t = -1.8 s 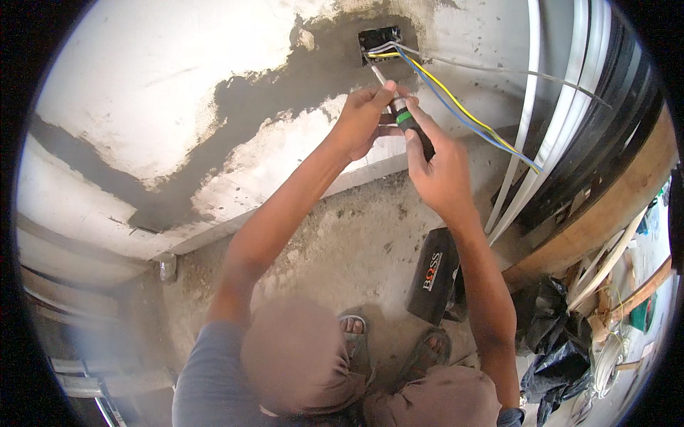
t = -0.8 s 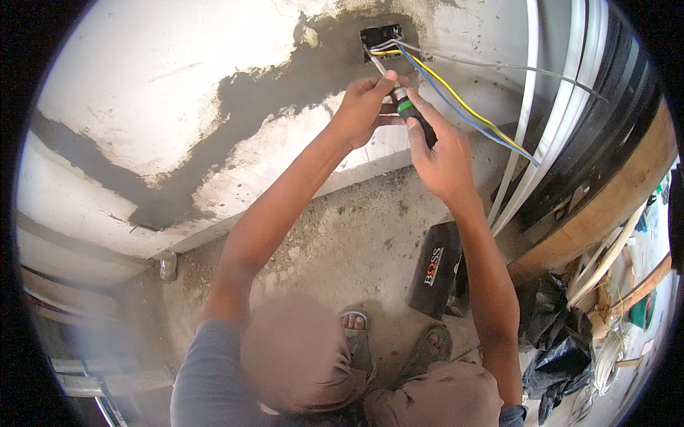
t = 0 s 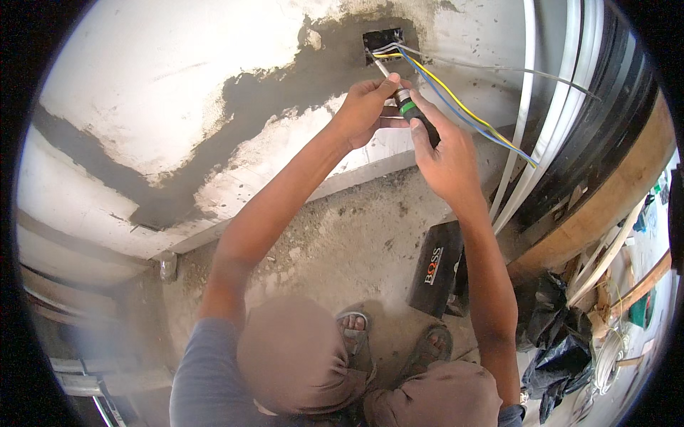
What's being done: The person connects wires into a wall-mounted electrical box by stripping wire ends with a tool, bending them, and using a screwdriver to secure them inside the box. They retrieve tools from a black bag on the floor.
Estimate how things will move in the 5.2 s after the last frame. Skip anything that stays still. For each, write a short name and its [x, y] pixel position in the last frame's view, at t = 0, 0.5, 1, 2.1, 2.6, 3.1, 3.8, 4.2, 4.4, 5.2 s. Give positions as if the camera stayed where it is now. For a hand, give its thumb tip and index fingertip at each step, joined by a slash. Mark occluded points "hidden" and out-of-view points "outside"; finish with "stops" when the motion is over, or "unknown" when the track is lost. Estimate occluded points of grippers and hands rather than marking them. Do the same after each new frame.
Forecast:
green and black screwdriver: [407, 107] [409, 102] [414, 107] [407, 127] [406, 121] [410, 121] [404, 110] [407, 118] [406, 117] [421, 218]
left hand: [398, 74]/[411, 89] [396, 69]/[412, 84] [395, 68]/[416, 86] [380, 75]/[388, 73] [376, 72]/[381, 68] [375, 70]/[380, 68] [372, 66]/[394, 69] [374, 71]/[400, 72] [374, 70]/[399, 73] [362, 122]/[372, 121]
right hand: [419, 124]/[419, 89] [418, 118]/[418, 87] [421, 135]/[425, 98] [408, 167]/[419, 131] [412, 157]/[419, 117] [433, 141]/[425, 128] [428, 121]/[423, 109] [420, 142]/[429, 124] [410, 152]/[427, 124] [428, 269]/[437, 229]

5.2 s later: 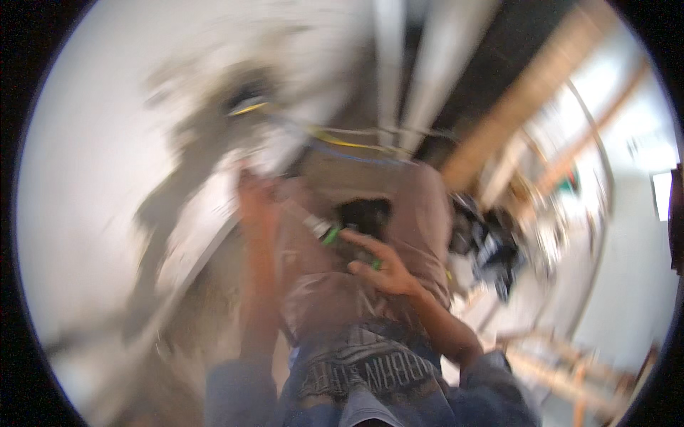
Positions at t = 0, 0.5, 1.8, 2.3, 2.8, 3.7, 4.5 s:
green and black screwdriver: [331, 234] hidden [376, 263] hidden hidden hidden hidden
black-handled screwdriver: hidden hidden hidden hidden hidden [479, 280] [325, 194]
black plastic bag: [498, 248] [498, 248] [519, 260] [489, 244] [505, 253] stops
left hand: [248, 167]/[255, 160] [390, 297]/[372, 281] [351, 276]/[340, 258] [264, 249]/[270, 268] [275, 245]/[271, 255] [266, 185]/[268, 183] [269, 155]/[278, 144]
right hand: [353, 268]/[346, 235] [407, 292]/[395, 283] [530, 254]/[524, 254] [492, 253]/[491, 256] [515, 254]/[511, 253] [471, 285]/[470, 281] [335, 218]/[332, 187]

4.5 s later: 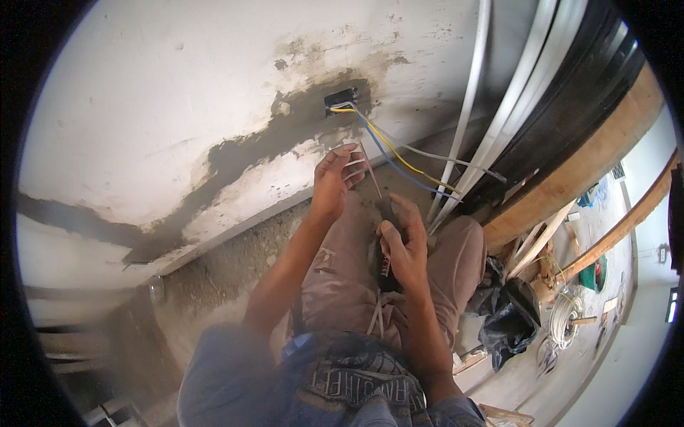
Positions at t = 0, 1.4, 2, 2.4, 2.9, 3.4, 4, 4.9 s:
black-handled screwdriver: [383, 201] [358, 160] [351, 162] [353, 162] [351, 161] [358, 157] [357, 163] [405, 260]
left hand: [346, 152]/[355, 148] [342, 129]/[342, 122] [338, 125]/[343, 123] [338, 120]/[342, 122] [337, 121]/[343, 127] [338, 117]/[344, 122] [337, 121]/[343, 124] [335, 114]/[346, 127]
right hand: [384, 224]/[390, 198] [370, 172]/[360, 153] [349, 169]/[353, 140] [365, 157]/[355, 141] [359, 168]/[358, 148] [358, 167]/[358, 142] [360, 176]/[359, 146] [403, 274]/[412, 255]

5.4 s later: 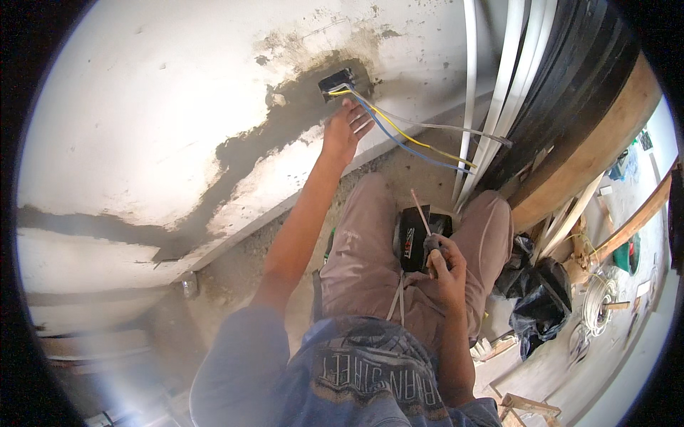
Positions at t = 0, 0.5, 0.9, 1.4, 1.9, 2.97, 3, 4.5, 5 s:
black-handled screwdriver: [430, 237] [492, 296] [484, 334] hidden hidden hidden hidden hidden hidden
red utility knife: hidden hidden hidden hidden hidden hidden hidden [554, 334] [533, 273]
black plastic bag: [543, 305] [543, 305] [543, 305] [544, 308] [548, 308] [529, 310] [531, 311] [541, 301] [539, 302]
left hand: [345, 97]/[361, 102] [296, 76]/[315, 72] [289, 97]/[306, 91] [487, 248]/[489, 249] [552, 289]/[556, 284] [571, 307]/[566, 301] [572, 307]/[568, 300] [565, 277]/[574, 266] [510, 272]/[517, 255]
right hand: [433, 252]/[434, 238] [495, 300]/[488, 289] [479, 338]/[483, 336] [547, 325]/[549, 324] [551, 333]/[555, 322] [514, 299]/[522, 295] [512, 300]/[522, 295] [553, 329]/[550, 323] [557, 287]/[545, 262]

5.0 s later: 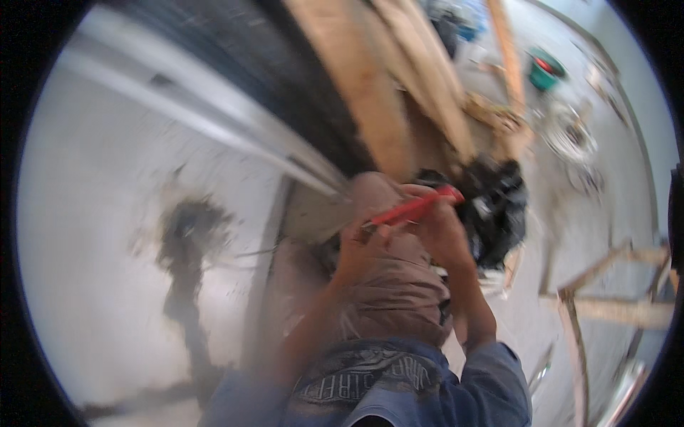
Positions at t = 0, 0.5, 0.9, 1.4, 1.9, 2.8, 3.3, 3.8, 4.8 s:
red utility knife: [411, 208] [324, 272] [326, 285] [342, 299] [348, 304] [354, 299] [316, 258] [210, 196] [198, 201]
bunch of blue, yellow and grey wires: hidden [234, 247] [234, 247] [234, 247] [234, 247] [234, 247] [137, 216] [141, 246] [230, 221]
left hand: [388, 230]/[387, 210] [305, 274]/[314, 256] [311, 286]/[328, 275] [331, 287]/[341, 281] [337, 286]/[349, 285] [305, 281]/[319, 278] [141, 216]/[138, 208] [151, 272]/[161, 245] [215, 259]/[195, 254]
right hand: [443, 196]/[414, 189] [353, 262]/[345, 264] [345, 287]/[344, 293] [345, 299]/[351, 292] [350, 301]/[356, 295] [355, 294]/[354, 289] [301, 242]/[300, 240] [210, 199]/[210, 193] [201, 204]/[200, 197]

